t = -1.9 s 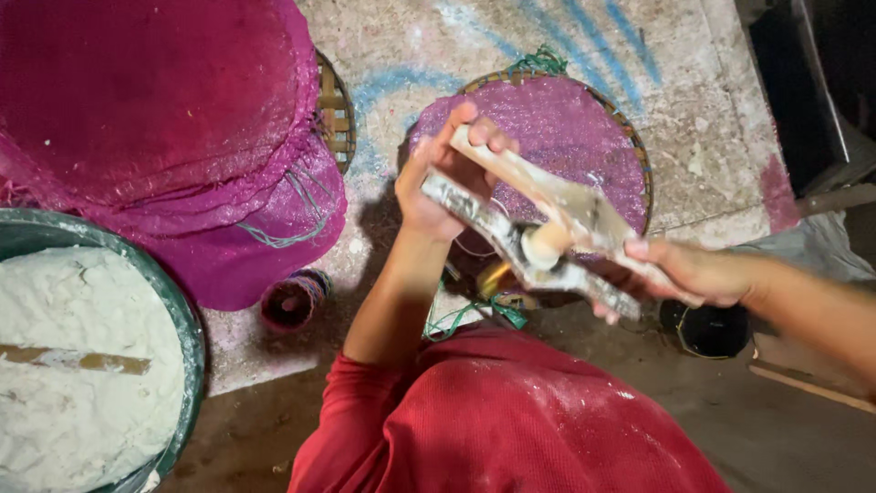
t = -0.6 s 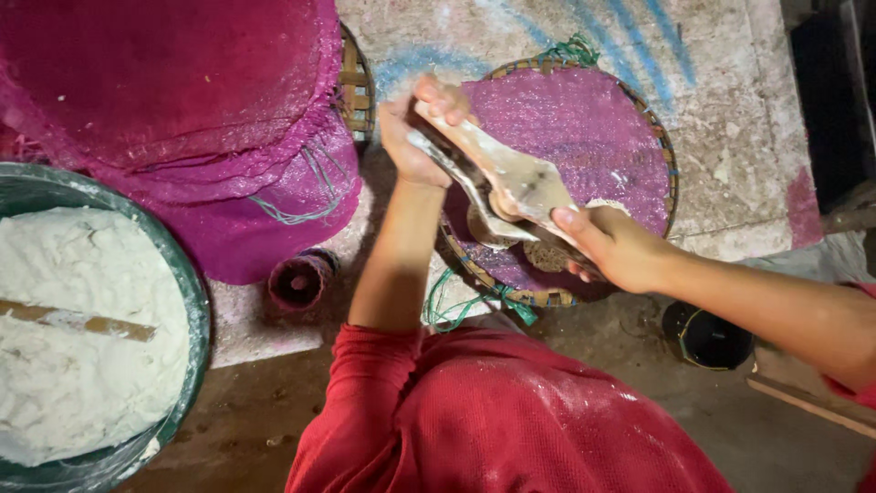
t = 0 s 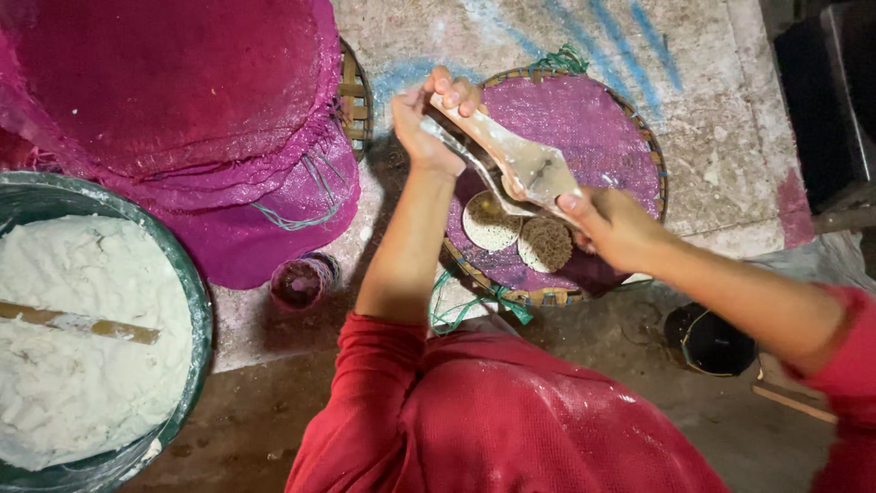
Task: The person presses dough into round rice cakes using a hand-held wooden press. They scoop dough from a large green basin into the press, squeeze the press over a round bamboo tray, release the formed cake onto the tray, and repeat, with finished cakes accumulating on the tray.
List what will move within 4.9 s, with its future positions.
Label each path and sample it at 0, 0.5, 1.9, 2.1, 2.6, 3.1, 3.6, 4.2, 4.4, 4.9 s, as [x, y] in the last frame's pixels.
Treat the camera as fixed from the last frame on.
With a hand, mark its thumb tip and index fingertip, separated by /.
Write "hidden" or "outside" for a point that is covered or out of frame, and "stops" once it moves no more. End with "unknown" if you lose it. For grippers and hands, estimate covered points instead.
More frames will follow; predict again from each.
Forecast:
wooden dough press with brass cylinder: [521, 178] [659, 201] [722, 188] [712, 165] [701, 169] [733, 228] [534, 182] [479, 138] [495, 123] [477, 131]
white plastic ring mold: [491, 220] [497, 223] [322, 54] outside [336, 122] [479, 159] [472, 168] stops
left hand: [414, 82]/[439, 89] [472, 254]/[489, 187] [348, 112]/[339, 103] [68, 182]/[51, 174] [334, 190]/[332, 183] [462, 194]/[477, 185] [401, 68]/[479, 46] [348, 72]/[382, 92] [370, 59]/[399, 78] [350, 55]/[385, 74]
right hand: [566, 198]/[580, 231] [707, 269]/[632, 249] [742, 250]/[683, 216] [735, 232]/[686, 194] [728, 237]/[663, 216] [751, 297]/[690, 265] [598, 191]/[574, 237] [528, 135]/[555, 179] [540, 123]/[556, 145] [527, 130]/[549, 165]

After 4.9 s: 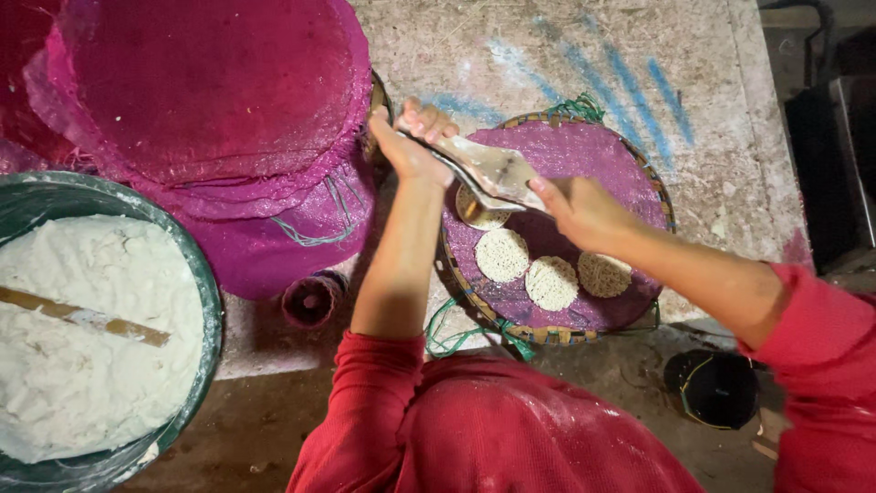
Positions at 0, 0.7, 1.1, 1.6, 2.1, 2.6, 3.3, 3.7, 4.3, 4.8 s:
wooden dough press with brass cylinder: [490, 175] [509, 155] [544, 141] [647, 205] [626, 261] outside outside outside outside outside
white plastic ring mold: [482, 204] [482, 204] [482, 204] [484, 204] [521, 151] stops
flat wooden dough spatula: [82, 316] [82, 316] [82, 316] [82, 316] [82, 316] [82, 316] [28, 275] outside outside outside
left hand: [378, 97]/[409, 117] [406, 80]/[448, 93] [461, 180]/[457, 133] [479, 238]/[486, 150] [571, 307]/[594, 263] [352, 488]/[381, 442] [17, 437]/[12, 415] outside outside outside
right hand: [537, 178]/[556, 210] [551, 166]/[559, 187] [580, 163]/[575, 194] [672, 254]/[621, 267] [640, 336]/[647, 321] outside/[436, 490] outside [39, 227]/[45, 218] outside outside

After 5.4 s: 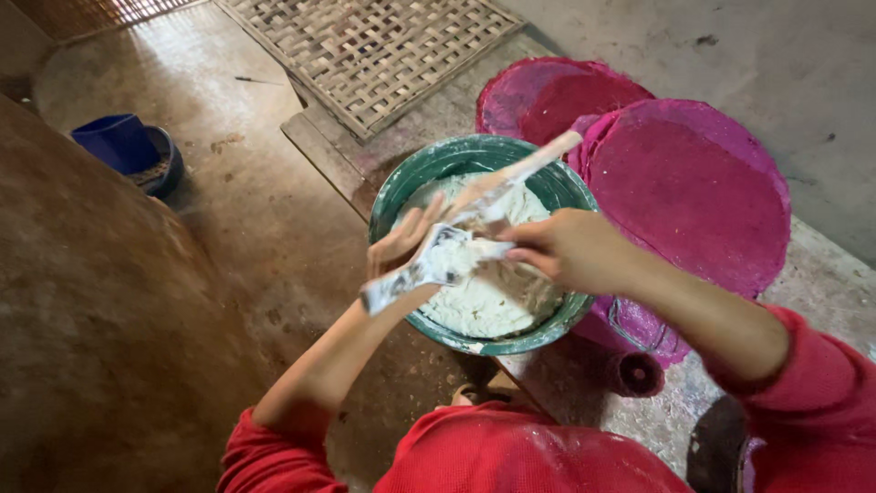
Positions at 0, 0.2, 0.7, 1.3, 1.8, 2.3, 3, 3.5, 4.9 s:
wooden dough press with brass cylinder: [449, 246] [444, 260] [419, 195] [451, 229] [464, 240] outside outside outside outside
flat wooden dough spatula: [493, 251] [462, 273] [464, 221] [473, 248] [452, 272] stops
round bamboo tray with purple mesh liner: [753, 470] [753, 470] [753, 470] [753, 470] [753, 470] [753, 470] [753, 470] outside outside
left hand: [456, 251]/[446, 197] [469, 289]/[473, 237] [419, 187]/[386, 151] [469, 253]/[443, 184] [463, 290]/[482, 252] outside/[753, 490] outside [747, 474]/[743, 451] [792, 339]/[811, 372]
right hand: [520, 263]/[505, 251] [488, 285]/[478, 267] [490, 257]/[484, 229] [507, 264]/[501, 250] [590, 239]/[569, 160] outside outside outside outside

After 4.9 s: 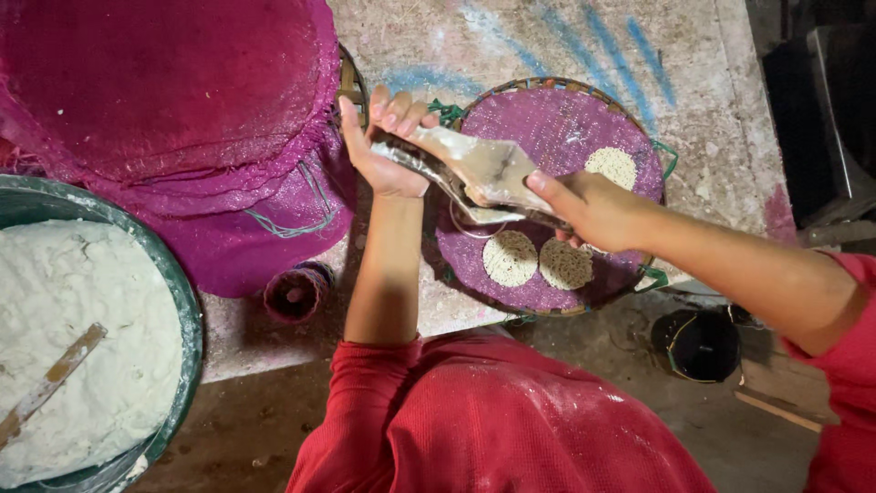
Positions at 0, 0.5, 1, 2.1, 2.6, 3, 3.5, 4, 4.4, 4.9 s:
wooden dough press with brass cylinder: [486, 178] [500, 163] [514, 174] [689, 188] [644, 202] [454, 452] outside outside outside outside
white plastic ring mold: [476, 214] [476, 214] [476, 214] [481, 210] [494, 140] stops
flat wooden dough spatula: [49, 383] [49, 383] [49, 383] [49, 383] [49, 383] [49, 383] [49, 383] outside outside outside
left hand: [341, 102]/[375, 120] [378, 85]/[403, 110] [394, 98]/[414, 118] [478, 248]/[481, 163] [549, 241]/[568, 189] [442, 411]/[473, 377] outside/[77, 483] outside outside outside
right hand: [536, 177]/[552, 227] [552, 167]/[576, 205] [561, 173]/[578, 217] [722, 240]/[660, 232] [645, 280]/[640, 286] [553, 465]/[538, 376] [212, 355]/[181, 350] outside outside outside

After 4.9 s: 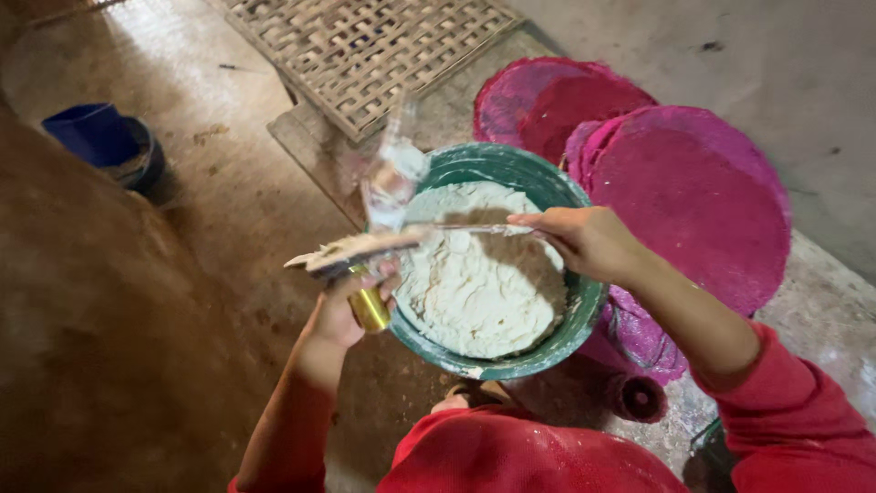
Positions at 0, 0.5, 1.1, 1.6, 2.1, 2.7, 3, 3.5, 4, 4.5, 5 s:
wooden dough press with brass cylinder: [372, 240] [363, 232] [410, 253] [472, 284] [480, 276] [448, 229] [464, 221] [487, 286] [477, 273] [442, 242] [428, 220]
flat wooden dough spatula: [472, 227] [454, 229] [510, 254] [517, 298] [502, 289] [514, 246] [494, 257] [498, 301] [499, 273] [454, 223] [471, 249]
left hand: [368, 276]/[385, 251] [401, 232]/[383, 211] [424, 256]/[415, 228] [498, 310]/[505, 273] [500, 292]/[494, 240] [488, 243]/[466, 202] [476, 233]/[465, 198] [514, 313]/[513, 262] [498, 297]/[501, 252] [466, 255]/[441, 207] [452, 228]/[428, 196]
right hand: [537, 237]/[514, 217] [467, 229]/[457, 220] [553, 275]/[534, 274] [589, 332]/[573, 316] [548, 315]/[541, 303] [561, 287]/[546, 254] [546, 301]/[533, 270] [539, 329]/[540, 303] [557, 295]/[550, 289] [523, 281]/[508, 248] [518, 288]/[504, 259]

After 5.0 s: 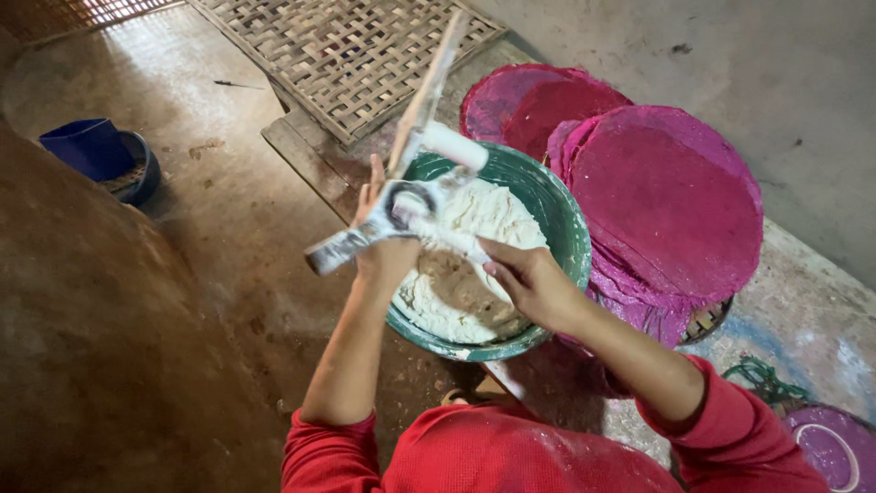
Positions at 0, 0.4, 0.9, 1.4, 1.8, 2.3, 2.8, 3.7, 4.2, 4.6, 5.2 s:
wooden dough press with brass cylinder: [407, 203] [509, 270] outside outside outside outside outside outside outside outside outside
white plastic ring mold: [825, 456] [825, 456] [825, 456] [825, 456] [825, 456] outside outside outside outside outside outside
flat wooden dough spatula: [454, 240] [441, 259] stops
round bamboo tray with purple mesh liner: [828, 455] [828, 455] [828, 455] [828, 455] outside outside outside [831, 479] outside stops
left hand: [430, 210]/[406, 180] [498, 315]/[523, 287] outside/[770, 492] outside [805, 433]/[812, 411] [743, 492]/[782, 491] [709, 486]/[684, 437] [707, 465]/[700, 437] [728, 482]/[734, 443] outside [847, 420]/outside
right hand: [492, 264]/[479, 238] [658, 260]/[628, 175] outside outside outside outside outside outside outside outside outside

